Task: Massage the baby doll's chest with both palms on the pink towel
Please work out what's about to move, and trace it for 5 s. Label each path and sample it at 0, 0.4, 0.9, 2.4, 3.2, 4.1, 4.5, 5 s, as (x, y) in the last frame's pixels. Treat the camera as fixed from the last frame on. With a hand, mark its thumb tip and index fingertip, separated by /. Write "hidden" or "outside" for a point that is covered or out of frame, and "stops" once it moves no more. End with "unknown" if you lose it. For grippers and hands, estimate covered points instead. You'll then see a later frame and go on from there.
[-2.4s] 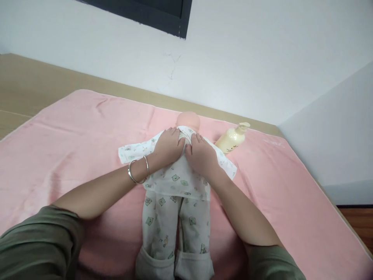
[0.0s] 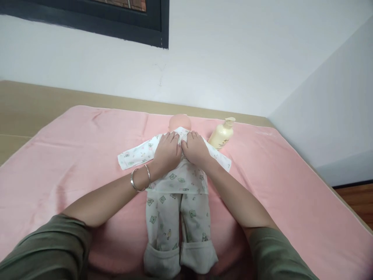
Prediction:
left hand: (178, 144)/(181, 140) (179, 145)/(181, 140) (178, 145)/(178, 138) (174, 141)/(175, 139) (175, 141)/(175, 136) stops
right hand: (183, 141)/(187, 136) (183, 141)/(187, 137) (184, 141)/(188, 133) (182, 146)/(182, 142) (181, 143)/(184, 133) stops

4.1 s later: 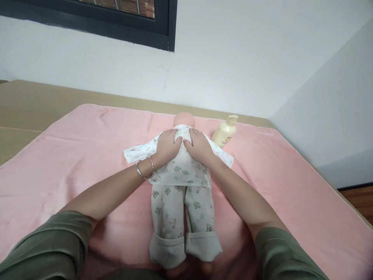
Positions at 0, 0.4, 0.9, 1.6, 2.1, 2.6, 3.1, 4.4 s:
left hand: (179, 136)/(179, 132) (179, 136)/(179, 131) (179, 136)/(178, 130) (179, 136)/(178, 130) (178, 136)/(178, 131) (181, 139)/(182, 137) (184, 143)/(180, 134) (180, 136)/(179, 140)

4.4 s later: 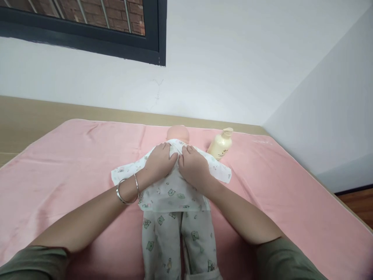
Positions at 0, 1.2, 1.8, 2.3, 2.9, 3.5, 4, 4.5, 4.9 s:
left hand: (174, 152)/(173, 156) (172, 152)/(174, 147) (172, 152)/(174, 152) (172, 151)/(174, 154) (171, 150)/(173, 150) (171, 151)/(173, 153) (172, 152)/(174, 149) (174, 153)/(175, 155) (177, 158)/(177, 156)

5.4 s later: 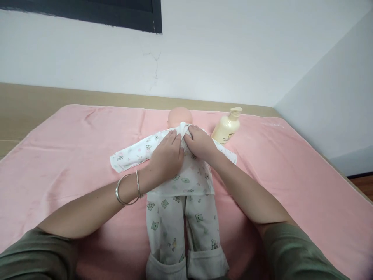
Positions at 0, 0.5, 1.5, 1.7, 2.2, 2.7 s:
left hand: (181, 145)/(181, 137) (173, 137)/(177, 133) (171, 141)/(177, 135) (172, 139)/(177, 134) (172, 129)/(174, 123) (213, 87)/(231, 102)
right hand: (186, 133)/(185, 133) (183, 136)/(185, 127) (182, 135)/(176, 121) (182, 136)/(176, 124) (195, 131)/(185, 120) (225, 101)/(225, 103)

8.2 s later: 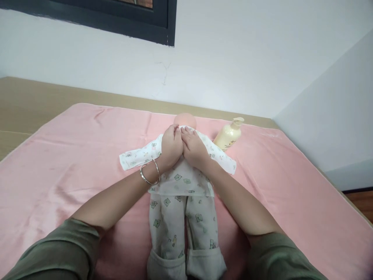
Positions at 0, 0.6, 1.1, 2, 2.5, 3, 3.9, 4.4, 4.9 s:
left hand: (177, 128)/(182, 126) (177, 136)/(183, 135) (177, 137)/(182, 139) (185, 144)/(186, 137) (187, 147)/(189, 141) unknown
right hand: (181, 139)/(176, 129) (182, 144)/(177, 133) (181, 148)/(175, 134) (189, 134)/(193, 130) (190, 136)/(191, 136) (189, 139)/(187, 139) (189, 145)/(189, 146) (189, 136)/(191, 137) (189, 138)/(190, 139)

